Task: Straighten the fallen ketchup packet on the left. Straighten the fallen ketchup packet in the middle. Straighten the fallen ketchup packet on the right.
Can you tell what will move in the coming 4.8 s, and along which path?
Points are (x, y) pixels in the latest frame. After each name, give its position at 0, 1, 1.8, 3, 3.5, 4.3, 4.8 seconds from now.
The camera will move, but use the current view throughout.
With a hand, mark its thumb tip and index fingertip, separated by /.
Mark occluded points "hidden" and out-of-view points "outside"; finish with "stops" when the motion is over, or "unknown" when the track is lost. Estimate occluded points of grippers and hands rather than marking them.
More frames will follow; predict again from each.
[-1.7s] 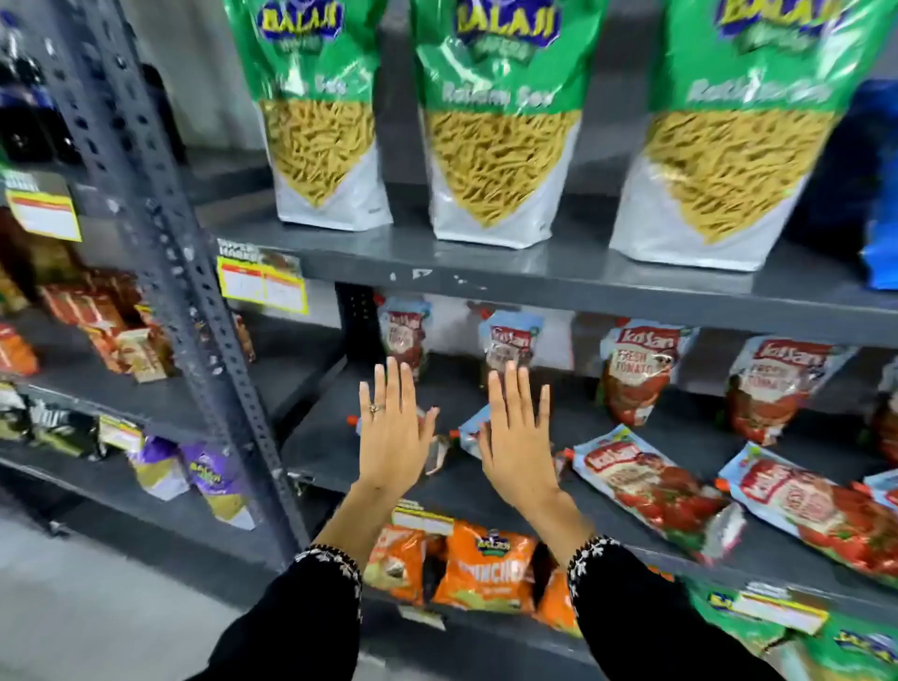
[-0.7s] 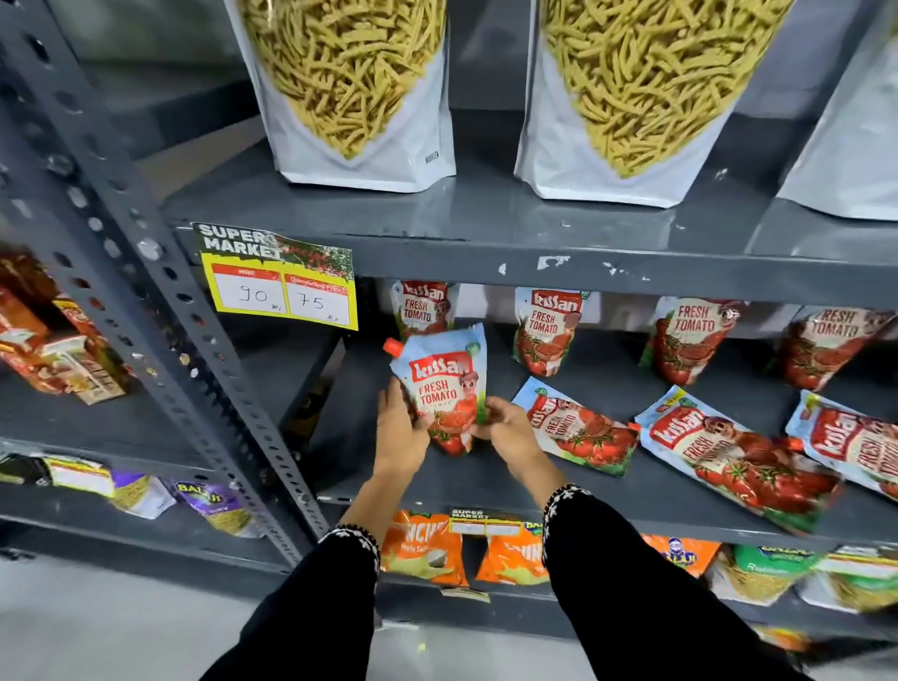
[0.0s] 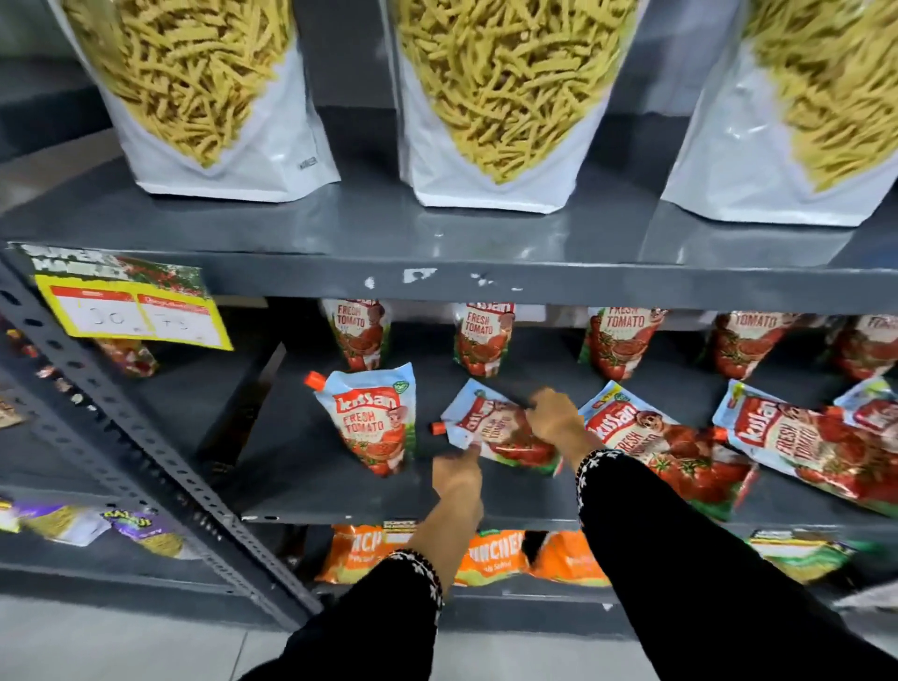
small Kissan ketchup pouch: (501, 428) (519, 397) (485, 406) stops
large Kissan ketchup pouch: (668, 451) (668, 451) (665, 446) (690, 404) stops
large Kissan ketchup pouch: (810, 448) (810, 448) (810, 448) (791, 444) (798, 445) (858, 407) (862, 407)
large Kissan ketchup pouch: (874, 413) (874, 413) (874, 413) (874, 413) (874, 413) (874, 413) outside
left hand: (475, 443)/(468, 453) (543, 444)/(503, 445) (672, 440)/(599, 451) (799, 453)/(744, 460) (826, 446)/(756, 458) (840, 429)/(797, 430) outside/(895, 455)
right hand: (529, 411)/(534, 405) (587, 425)/(593, 395) (687, 449)/(717, 449) (831, 427)/(834, 404) (835, 446)/(831, 436) (890, 446)/(879, 411) outside

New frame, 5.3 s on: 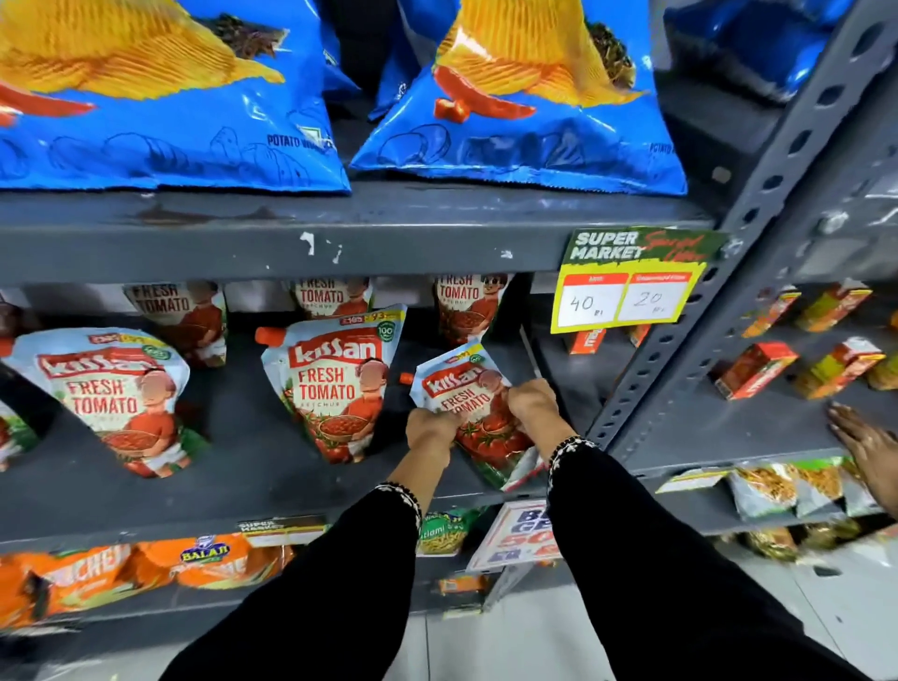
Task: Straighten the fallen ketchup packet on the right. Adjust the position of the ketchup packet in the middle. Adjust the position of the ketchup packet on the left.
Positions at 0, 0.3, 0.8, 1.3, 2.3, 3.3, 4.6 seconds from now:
large Kissan ketchup pouch: (477, 413) (482, 364) (498, 376) (496, 375) (513, 384) stops
left hand: (467, 417)/(451, 419) (466, 381)/(441, 372) (471, 381)/(472, 398) (468, 381)/(476, 402) (286, 386)/(316, 408) (277, 380)/(310, 401) (113, 432)/(151, 451)
right hand: (503, 394)/(510, 401) (518, 374)/(508, 372) (506, 399)/(513, 382) (700, 458)/(642, 437) (374, 405)/(414, 404) (345, 392)/(342, 397) (252, 449)/(286, 460)

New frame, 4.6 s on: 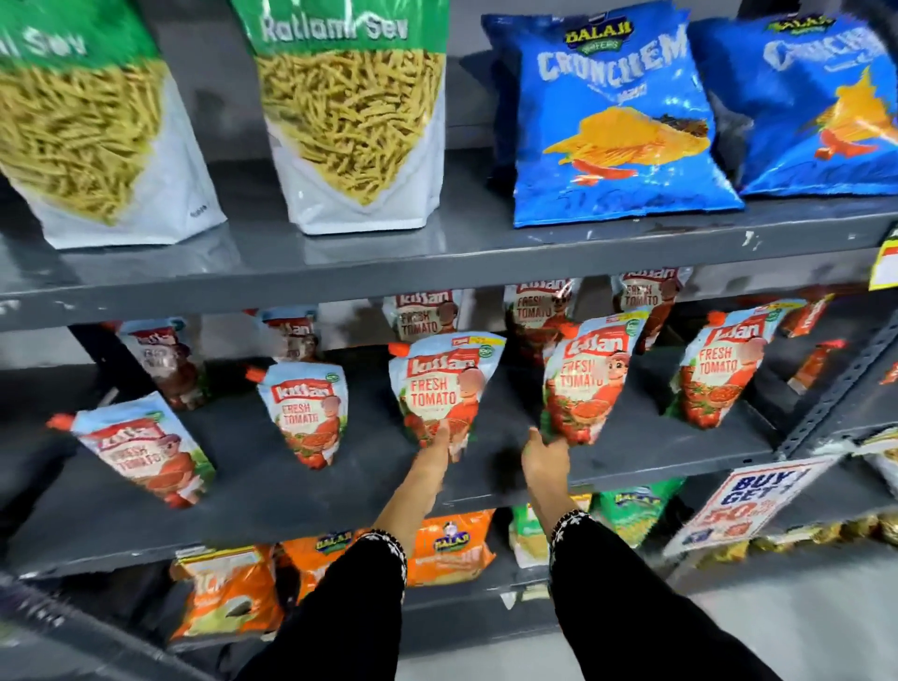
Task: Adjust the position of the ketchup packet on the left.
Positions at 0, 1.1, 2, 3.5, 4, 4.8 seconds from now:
small Kissan ketchup pouch: (146, 451) (146, 451) (146, 451) (146, 451) (146, 451) (177, 447)
small Kissan ketchup pouch: (306, 413) (306, 413) (322, 410) (285, 425) (280, 425) (268, 427)
left hand: (443, 419)/(444, 440) (416, 397)/(416, 415) (269, 419)/(263, 434) (254, 422)/(263, 429) (247, 428)/(256, 448) (129, 453)/(134, 467)
right hand: (532, 430)/(547, 442) (460, 403)/(461, 406) (362, 432)/(397, 439) (295, 417)/(308, 421) (295, 422)/(321, 428) (171, 435)/(223, 430)

